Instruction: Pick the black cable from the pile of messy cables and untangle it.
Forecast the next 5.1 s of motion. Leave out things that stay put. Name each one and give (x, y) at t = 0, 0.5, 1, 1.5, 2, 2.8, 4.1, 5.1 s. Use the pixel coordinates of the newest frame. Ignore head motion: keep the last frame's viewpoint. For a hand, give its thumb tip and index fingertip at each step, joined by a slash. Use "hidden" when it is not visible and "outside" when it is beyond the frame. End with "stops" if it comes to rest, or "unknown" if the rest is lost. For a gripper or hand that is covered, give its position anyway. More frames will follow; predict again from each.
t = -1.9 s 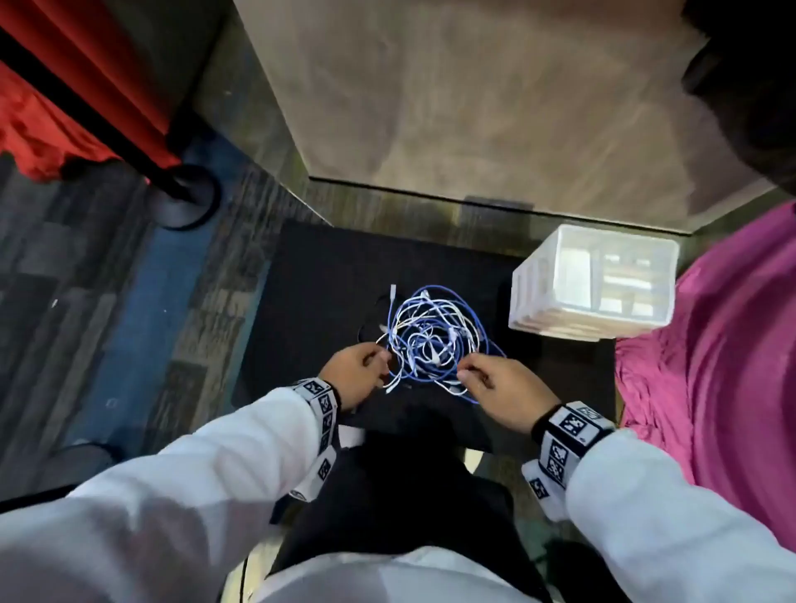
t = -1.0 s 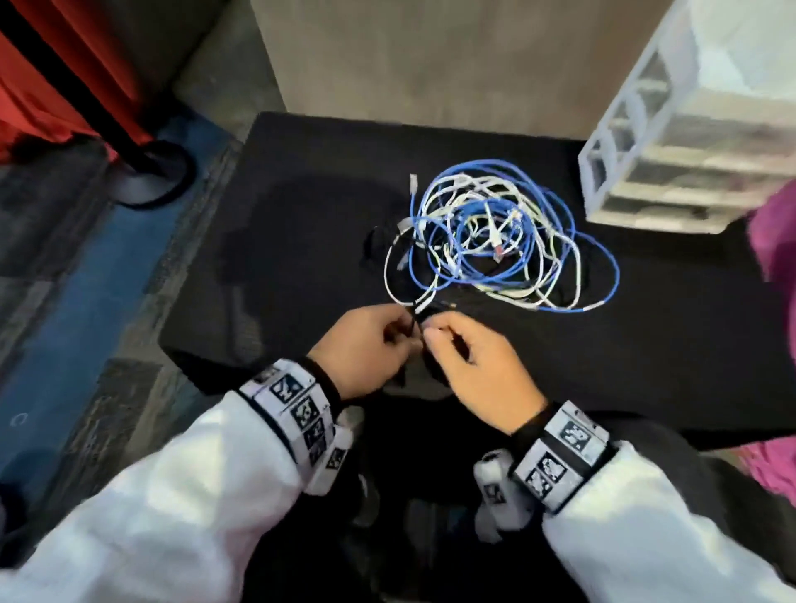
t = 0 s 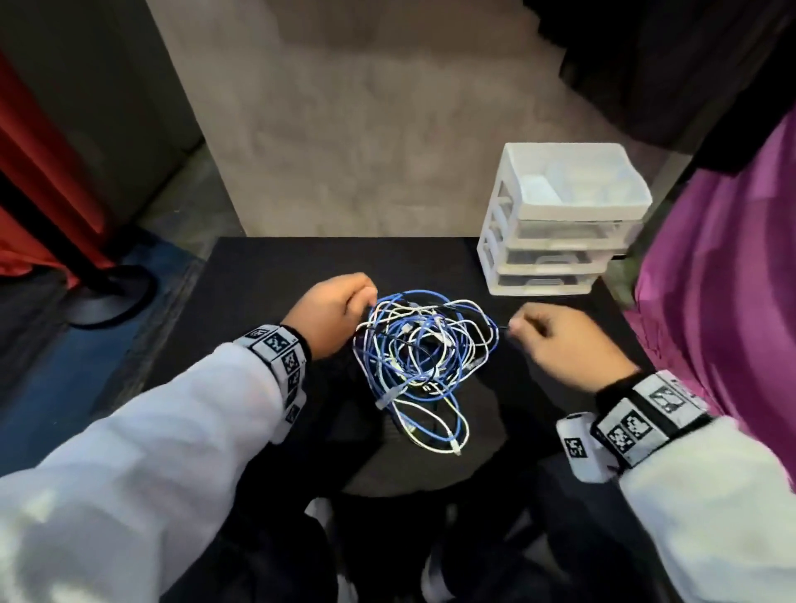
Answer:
tangled bundle of blue and white cables: (423, 352) (394, 296) (386, 306) (367, 326) (379, 334) (377, 306) (338, 306) (344, 313)
black cable: (435, 317) (407, 166) (406, 312) (483, 229) (397, 295) (503, 199) (331, 310) (408, 235)
left hand: (370, 291)/(369, 306) (358, 135)/(367, 158) (399, 277)/(402, 292) (346, 299)/(338, 314) (383, 293)/(375, 307) (356, 294)/(349, 298) (359, 340)/(353, 317) (332, 314)/(329, 328)
right hand: (511, 325)/(516, 339) (377, 285)/(374, 281) (427, 307)/(451, 270) (561, 200)/(551, 213) (415, 294)/(413, 266) (523, 188)/(515, 212) (342, 330)/(347, 315) (381, 247)/(392, 266)

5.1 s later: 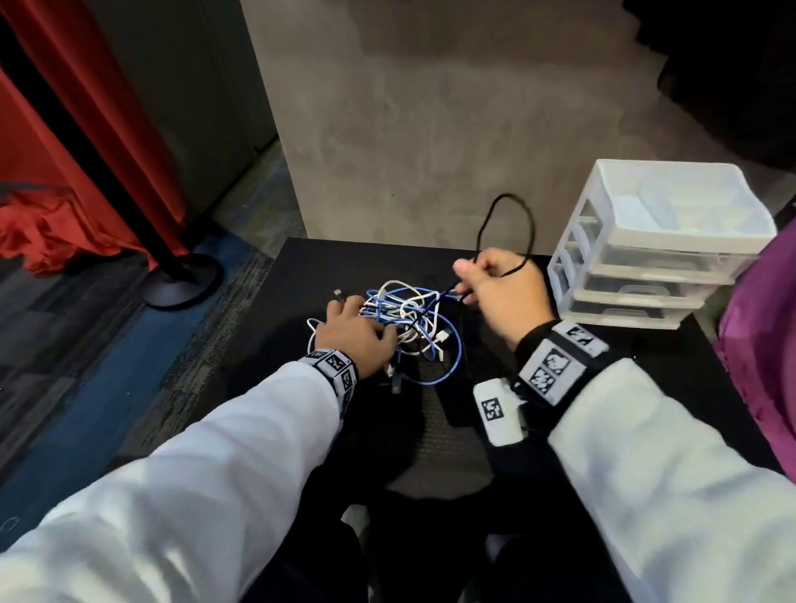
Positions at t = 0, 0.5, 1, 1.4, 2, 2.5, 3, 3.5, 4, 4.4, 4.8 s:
tangled bundle of blue and white cables: (402, 323) (409, 316) (412, 316) (407, 320) (415, 324) (404, 322) (394, 323) (377, 322) (384, 322) (381, 327) (378, 325)
black cable: (488, 255) (566, 262) (562, 271) (628, 228) (550, 285) (431, 336) (575, 207) (680, 288) (629, 386) (619, 369) (625, 378)
left hand: (396, 327)/(390, 341) (411, 332)/(392, 336) (399, 346)/(388, 337) (392, 351)/(382, 342) (423, 316)/(415, 314) (423, 329)/(423, 317) (400, 338)/(388, 305) (382, 336)/(382, 317) (384, 339)/(385, 331) (372, 340)/(377, 334) (382, 335)/(364, 303)
right hand: (457, 265)/(468, 287) (527, 258)/(529, 273) (501, 247)/(513, 259) (550, 212)/(556, 226) (499, 279)/(479, 286) (434, 360)/(447, 360) (530, 210)/(533, 217) (636, 263)/(635, 268) (619, 400)/(643, 326) (642, 355)/(698, 299) (540, 347)/(548, 324)

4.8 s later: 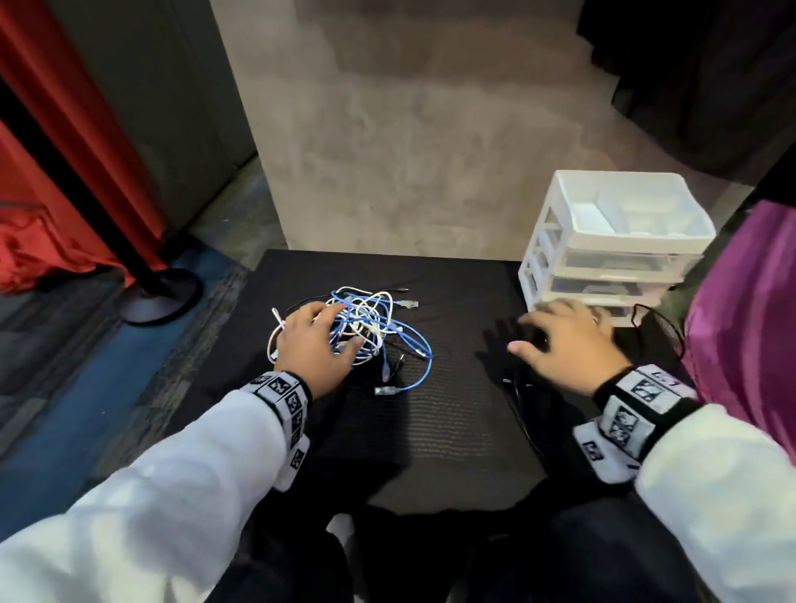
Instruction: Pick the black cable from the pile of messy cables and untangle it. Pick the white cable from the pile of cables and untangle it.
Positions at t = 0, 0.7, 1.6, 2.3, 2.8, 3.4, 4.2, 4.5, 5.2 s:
tangled bundle of blue and white cables: (356, 329) (354, 331) (344, 333) (330, 334) (326, 329) (327, 332) (330, 339) stops
black cable: hidden hidden (383, 363) (384, 357) (483, 233) (559, 241) (610, 367) (587, 367) (587, 367)
left hand: (359, 339)/(342, 309) (365, 358)/(363, 354) (377, 375)/(390, 364) (367, 341)/(375, 339) (344, 342)/(341, 352) (394, 308)/(392, 325) (397, 375)/(400, 372) (354, 373)/(358, 371) (307, 338)/(305, 333)
right hand: (508, 345)/(517, 323) (394, 372)/(411, 385) (387, 382)/(389, 385) (384, 355)/(399, 354) (558, 229)/(546, 274) (638, 201)/(614, 216) (637, 362)/(643, 354) (503, 362)/(500, 354) (380, 365)/(377, 371)

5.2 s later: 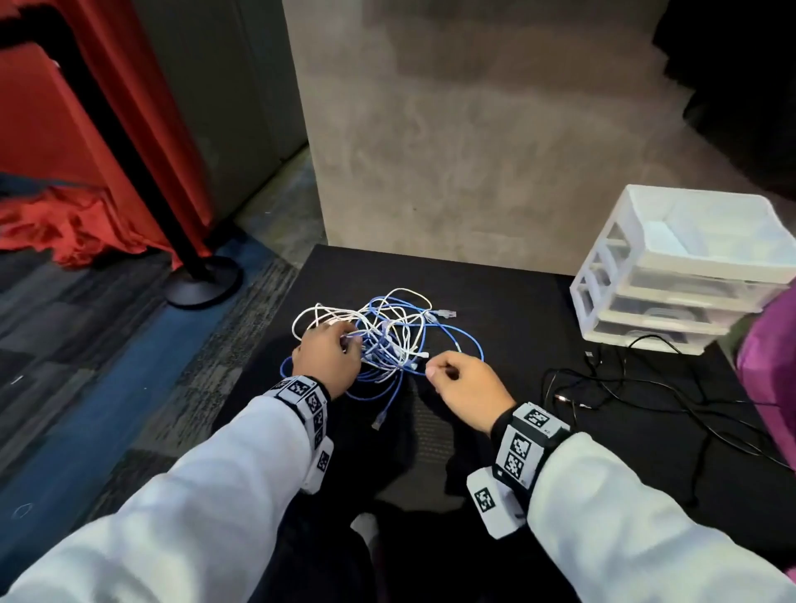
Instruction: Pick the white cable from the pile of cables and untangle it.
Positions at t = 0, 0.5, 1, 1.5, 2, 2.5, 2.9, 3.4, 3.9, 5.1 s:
tangled bundle of blue and white cables: (383, 341) (377, 330) (375, 343) (390, 353) (409, 384) (386, 372) (414, 374) stops
white cable: (408, 348) (414, 344) (546, 234) (557, 311) (504, 283) (558, 194) (498, 191) (501, 239) (612, 173) (533, 298)
left hand: (358, 336)/(355, 331) (408, 367)/(412, 338) (366, 373)/(368, 362) (449, 318)/(442, 336) (470, 288)/(459, 303) (378, 320)/(373, 341) (412, 204)/(442, 229) (473, 225)/(509, 213) (423, 353)/(433, 362) (429, 366)/(434, 352)
right hand: (430, 370)/(428, 376) (419, 337)/(415, 341) (611, 161)/(611, 174) (660, 270)/(646, 277) (495, 331)/(507, 276) (652, 147)/(625, 185) (538, 282)/(526, 297) (481, 267)/(482, 280) (584, 170)/(576, 174) (483, 381)/(493, 394)

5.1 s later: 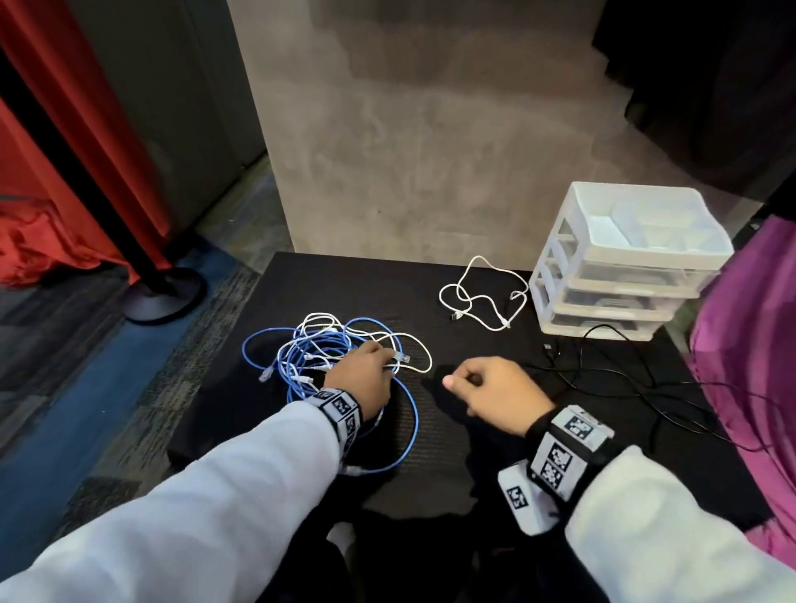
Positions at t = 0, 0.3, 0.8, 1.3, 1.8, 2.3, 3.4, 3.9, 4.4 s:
tangled bundle of blue and white cables: (323, 363) (326, 357) (337, 377) (331, 360) (358, 366) (330, 358) (341, 357) stops
off-white cable: (413, 348) (438, 332) (533, 224) (522, 261) (501, 172) (643, 256) (559, 64) (511, 292) (544, 304)
left hand: (393, 369)/(398, 355) (417, 337)/(417, 343) (326, 314)/(324, 321) (417, 324)/(383, 274) (372, 255)/(371, 225) (467, 317)/(462, 288) (392, 409)/(392, 401) (390, 412)/(393, 404) (366, 382)/(371, 384)
right hand: (444, 380)/(455, 392) (441, 363)/(441, 329) (629, 152)/(603, 182) (610, 209)/(586, 237) (652, 266)/(630, 284) (505, 251)/(483, 276) (527, 59)/(511, 62) (513, 308)/(537, 312) (464, 364)/(474, 370)

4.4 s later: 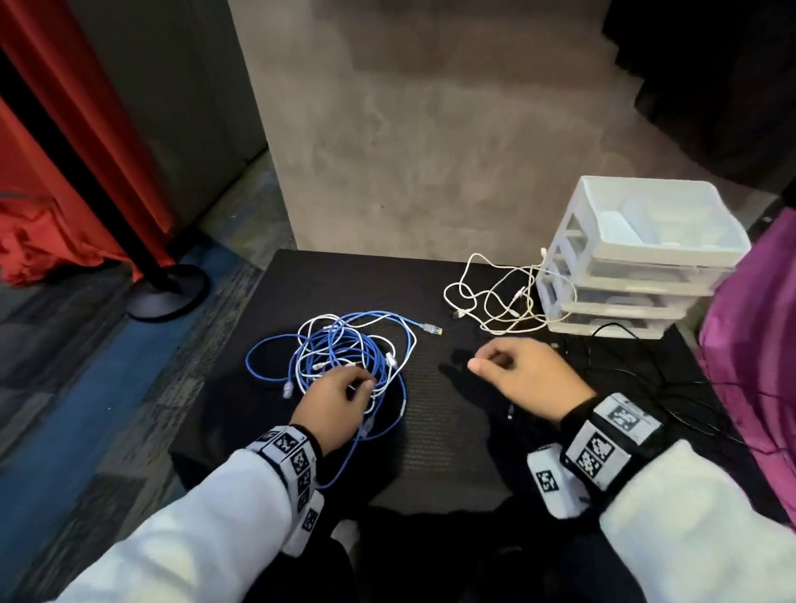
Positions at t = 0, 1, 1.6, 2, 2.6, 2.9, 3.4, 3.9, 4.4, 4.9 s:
tangled bundle of blue and white cables: (342, 361) (369, 374) (364, 364) (354, 357) (404, 416) (379, 390) (333, 365) stops
white cable: (354, 364) (420, 262) (548, 243) (572, 289) (428, 347) (475, 275) (549, 171) (523, 314) (506, 329) (506, 329)
left hand: (369, 382)/(374, 384) (395, 263)/(401, 266) (420, 380)/(419, 348) (359, 324)/(355, 347) (411, 362)/(398, 366) (410, 377)/(381, 389) (362, 376)/(343, 358) (351, 391)/(342, 362) (320, 364)/(320, 346) (325, 389)/(325, 375)
right hand: (469, 365)/(480, 371) (441, 269)/(436, 292) (587, 176)/(574, 197) (708, 182)/(684, 202) (427, 327)/(441, 345) (509, 221)/(518, 257) (597, 136)/(597, 158) (535, 282)/(541, 261) (529, 364)/(523, 372) (376, 412)/(374, 408)

